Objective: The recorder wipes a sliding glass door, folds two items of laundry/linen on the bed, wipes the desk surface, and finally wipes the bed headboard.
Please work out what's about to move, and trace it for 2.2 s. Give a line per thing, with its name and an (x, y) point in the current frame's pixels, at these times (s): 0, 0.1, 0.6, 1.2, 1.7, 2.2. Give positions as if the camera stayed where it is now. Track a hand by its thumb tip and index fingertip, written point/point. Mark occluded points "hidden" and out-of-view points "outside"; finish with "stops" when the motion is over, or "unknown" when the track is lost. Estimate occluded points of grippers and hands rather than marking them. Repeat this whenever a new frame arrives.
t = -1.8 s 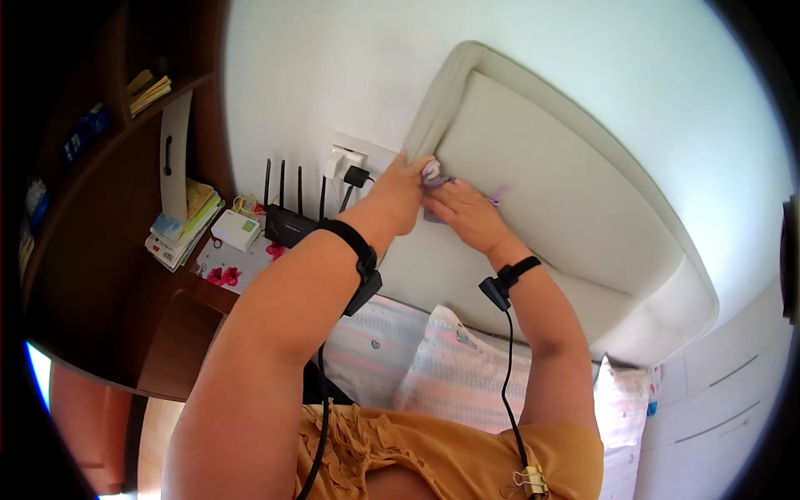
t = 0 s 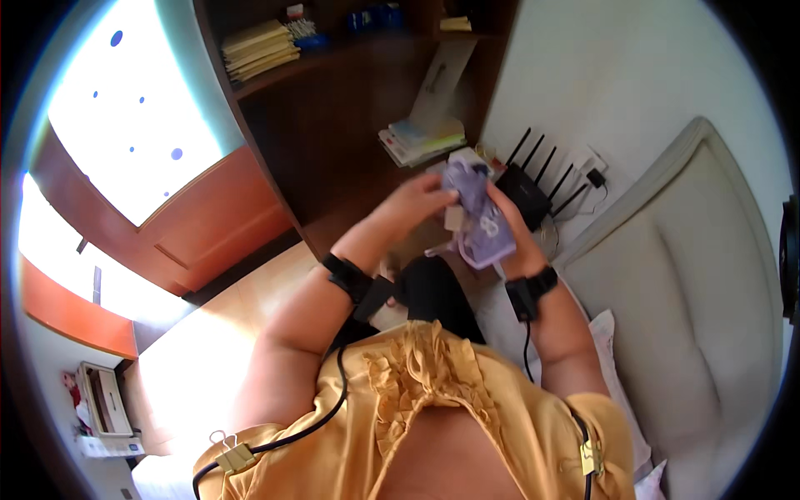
purple cloth: (476, 212) (438, 199) (340, 182) (330, 178) (389, 121) (368, 54)
left hand: (455, 191)/(456, 180) (416, 176)/(422, 171) (313, 168)/(325, 163) (322, 160)/(326, 155) (379, 140)/(377, 120) (351, 45)/(343, 33)
right hand: (493, 183)/(472, 180) (453, 164)/(433, 166) (352, 184)/(357, 170) (353, 170)/(332, 186) (407, 99)/(391, 98) (340, 50)/(344, 50)

